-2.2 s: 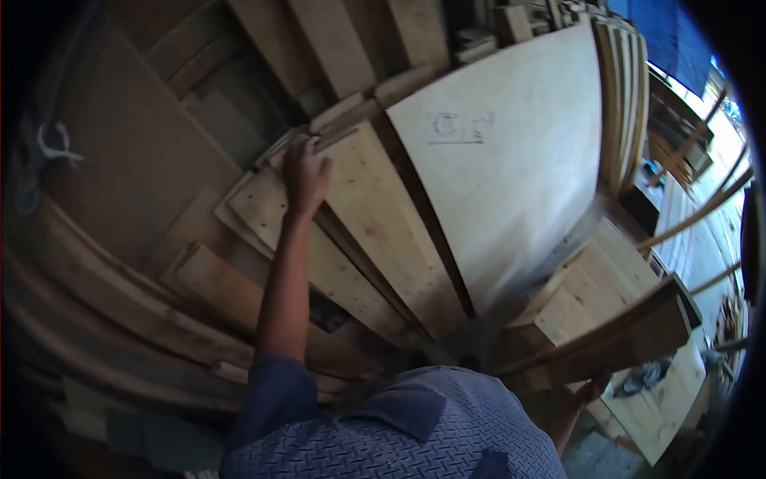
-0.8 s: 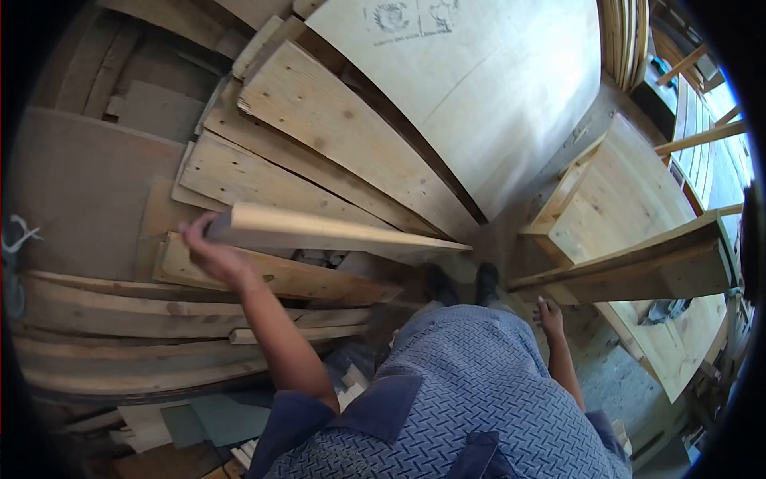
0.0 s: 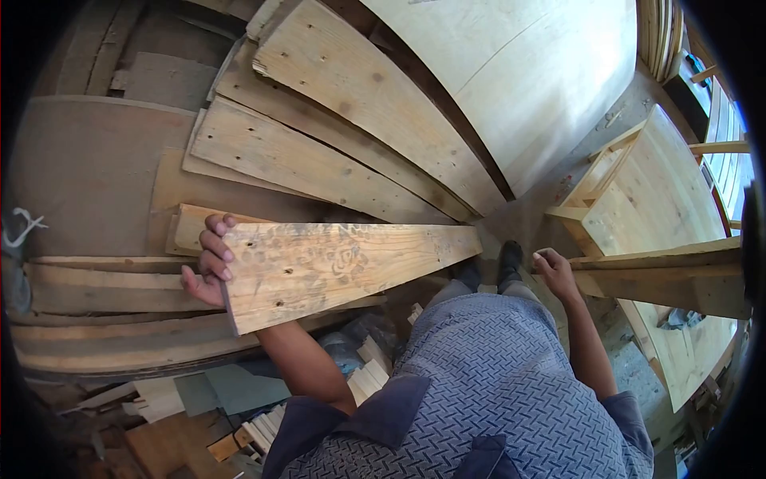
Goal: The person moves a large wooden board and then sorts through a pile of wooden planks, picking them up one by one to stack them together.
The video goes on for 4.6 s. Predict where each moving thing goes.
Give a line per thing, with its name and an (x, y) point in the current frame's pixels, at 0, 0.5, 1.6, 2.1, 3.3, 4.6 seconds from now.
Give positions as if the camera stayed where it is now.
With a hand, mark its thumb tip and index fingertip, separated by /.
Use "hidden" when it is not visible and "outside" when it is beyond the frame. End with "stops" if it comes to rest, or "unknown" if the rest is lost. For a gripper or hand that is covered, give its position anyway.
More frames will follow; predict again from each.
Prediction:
wooden plank with dark stamp marks: (341, 266) (407, 190) (636, 285) (652, 319) (663, 287) (670, 278)
pale knotty wooden plank: (371, 102) (371, 102) (371, 102) (349, 109) (380, 206) (535, 216)
left hand: (184, 270)/(228, 277) (251, 173)/(297, 141) (279, 51)/(252, 50) (264, 69)/(248, 66) (218, 155)/(260, 156) (473, 149)/(489, 159)
right hand: (536, 256)/(536, 259) (448, 248)/(457, 208) (656, 334)/(663, 311) (679, 363)/(691, 353) (692, 331)/(695, 319) (561, 262)/(561, 249)

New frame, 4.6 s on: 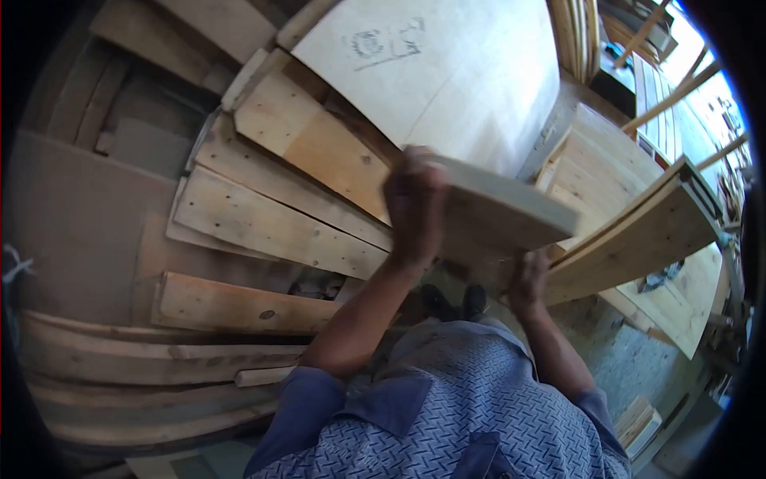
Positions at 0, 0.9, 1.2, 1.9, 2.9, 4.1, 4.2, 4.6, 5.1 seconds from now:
pale knotty wooden plank: (485, 222) (633, 285) (627, 278) (631, 266) (613, 262) stops
two-tone orange wooden plank: (317, 144) (329, 172) (337, 190) (341, 211) (358, 277) (242, 266) (236, 276) (239, 329) (247, 335)
left hand: (418, 161)/(432, 171) (252, 123)/(231, 118) (220, 162)/(221, 158) (217, 199)/(233, 177) (244, 278)/(278, 257) (156, 260)/(176, 275) (151, 272)/(169, 286) (158, 328)/(163, 319) (173, 335)/(175, 325)
right hand: (518, 252)/(516, 243) (678, 314)/(671, 304) (662, 309)/(666, 297) (669, 290)/(666, 276) (653, 300)/(651, 292) (621, 306)/(612, 324) (660, 296)/(652, 309) (666, 264)/(658, 278) (686, 234)/(677, 241)

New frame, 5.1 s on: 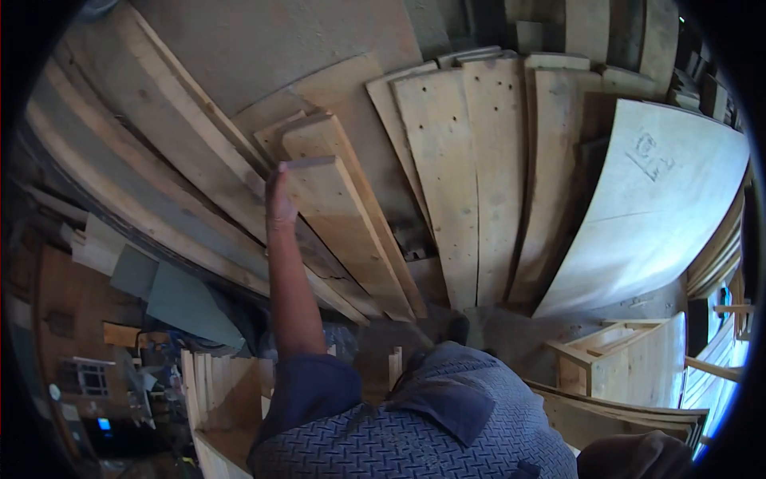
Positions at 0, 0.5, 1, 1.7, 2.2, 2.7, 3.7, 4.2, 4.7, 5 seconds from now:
two-tone orange wooden plank: (345, 234) (353, 220) (353, 192) stops
pale wooden plank with nail holes: (443, 180) (443, 180) (435, 188) (400, 245) (409, 290) (500, 310) (649, 439) (618, 455) (607, 448) (609, 452)
left hand: (279, 169)/(288, 161) (334, 119)/(325, 108) (409, 97)/(394, 91) (329, 157)/(348, 150) (389, 179)/(432, 230) (650, 206)/(642, 284) (507, 101)/(498, 94) (509, 88)/(499, 62) (484, 83)/(476, 61) (476, 99)/(468, 80)
right hand: (668, 456)/(660, 455) (650, 447)/(633, 428) (622, 395)/(609, 385) (608, 382)/(601, 380) (595, 377)/(588, 377) (577, 402)/(601, 366) (644, 477)/(645, 466) outside outside/(611, 476) outside

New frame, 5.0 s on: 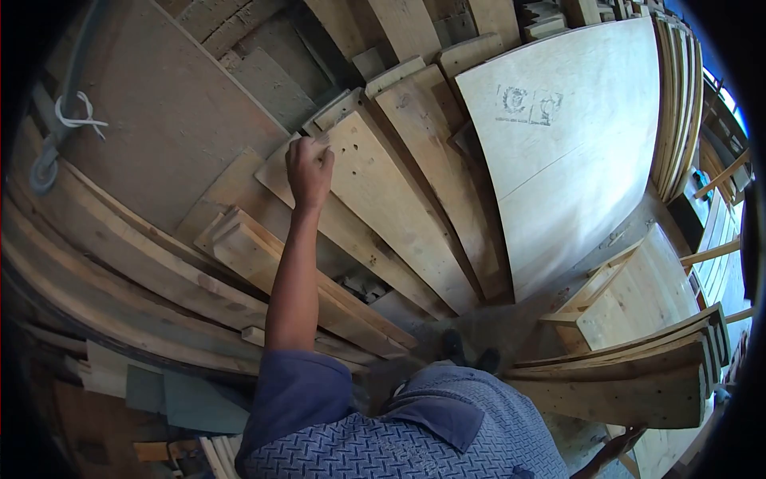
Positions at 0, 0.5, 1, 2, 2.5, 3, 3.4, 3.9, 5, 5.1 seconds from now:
orange-sided plank with nail holes: (395, 210) (386, 217) (369, 271) (377, 321) (379, 320) (424, 223) (467, 200) (513, 232) (656, 397) (658, 415)
left hand: (328, 152)/(316, 140) (303, 170)/(313, 173) (271, 221)/(301, 207) (298, 275)/(320, 276) (300, 273)/(324, 271) (355, 166)/(370, 155) (435, 115)/(430, 127) (505, 153)/(497, 165) (283, 169)/(262, 161) (282, 168)/(261, 160)
right hand: (641, 432)/(642, 424) (629, 433)/(622, 422) (569, 416)/(553, 420) (559, 410)/(545, 417) (558, 407)/(545, 415) (560, 405)/(547, 411) (557, 407)/(543, 414) (566, 300)/(568, 287) (680, 424)/(682, 402) (679, 435)/(681, 412)

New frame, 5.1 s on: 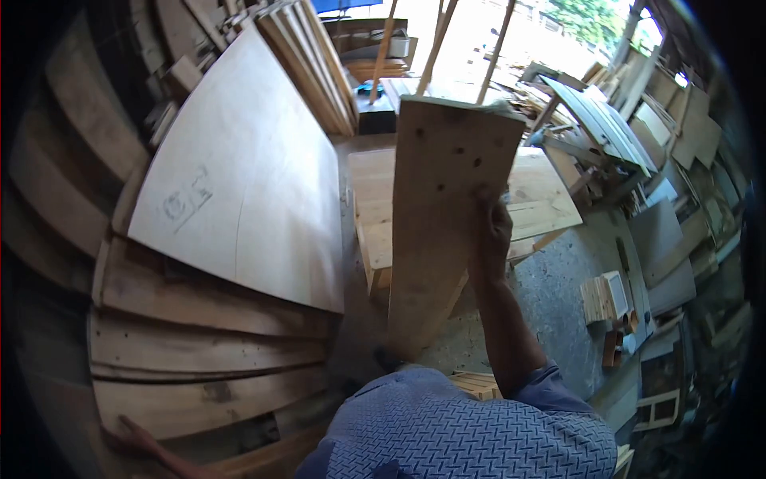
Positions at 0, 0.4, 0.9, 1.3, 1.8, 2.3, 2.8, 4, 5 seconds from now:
orange-sided plank with nail holes: (443, 216) (492, 227) (469, 249) (443, 265) (424, 264) (424, 264) (424, 264) (424, 264) hidden
wide plank with dark stain: (209, 401) (209, 401) (205, 401) (182, 408) (186, 414) (199, 408) (246, 284) (463, 267) (437, 274)
light plank with bolt holes: (203, 347) (203, 347) (203, 347) (203, 347) (203, 347) (203, 347) (203, 347) (196, 370) (197, 429)
left hand: (113, 417)/(99, 425) (111, 414)/(97, 424) (112, 417)/(102, 426) (113, 433)/(111, 441) (122, 446)/(126, 438) (137, 445)/(130, 419) (155, 311)/(169, 318) (109, 389)/(104, 394) (99, 462)/(102, 432)
right hand: (487, 191)/(471, 188) (516, 206)/(501, 206) (509, 240)/(505, 231) (501, 216)/(500, 209) (505, 210)/(492, 214) (515, 209)/(495, 198) (280, 281)/(273, 274) (528, 234)/(550, 224) (507, 234)/(509, 226)

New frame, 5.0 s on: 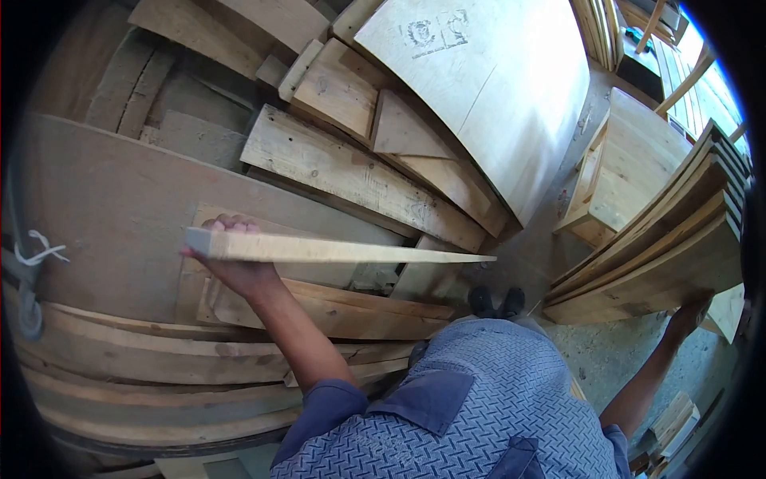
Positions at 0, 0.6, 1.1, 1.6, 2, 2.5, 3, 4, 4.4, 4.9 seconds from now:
wide plank with dark stain: (652, 278) (673, 267) (673, 267) (673, 267) hidden hidden hidden hidden hidden hidden
light plank with bolt holes: (323, 249) (353, 286) (381, 266) (634, 164) (687, 263) (679, 297) (677, 294) (663, 291) stops
thin grey-brown board: (409, 129) (409, 129) (409, 129) (409, 129) (417, 165) (367, 142) (371, 209) (331, 235) (334, 250) (334, 250)
weathered whitish plank: (359, 180) (359, 180) (359, 180) (359, 180) (359, 180) (359, 180) (359, 180) (359, 180) (359, 180) (298, 199)
left hand: (181, 254)/(210, 224) (180, 261)/(227, 249) (205, 225)/(279, 213) (339, 104)/(348, 105) (382, 147)/(374, 156) (265, 80)/(261, 98) (236, 149)/(236, 153) (279, 186)/(272, 184) (268, 144)/(246, 137) (264, 155)/(249, 151)
right hand: (709, 297)/(711, 289) (710, 300)/(715, 293) (503, 309)/(519, 255) (645, 250)/(647, 232) (716, 316)/(717, 297) (715, 328)/(716, 316) (702, 324)/(710, 310) (691, 314)/(698, 302) (700, 320)/(702, 315) (719, 308)/(719, 292)

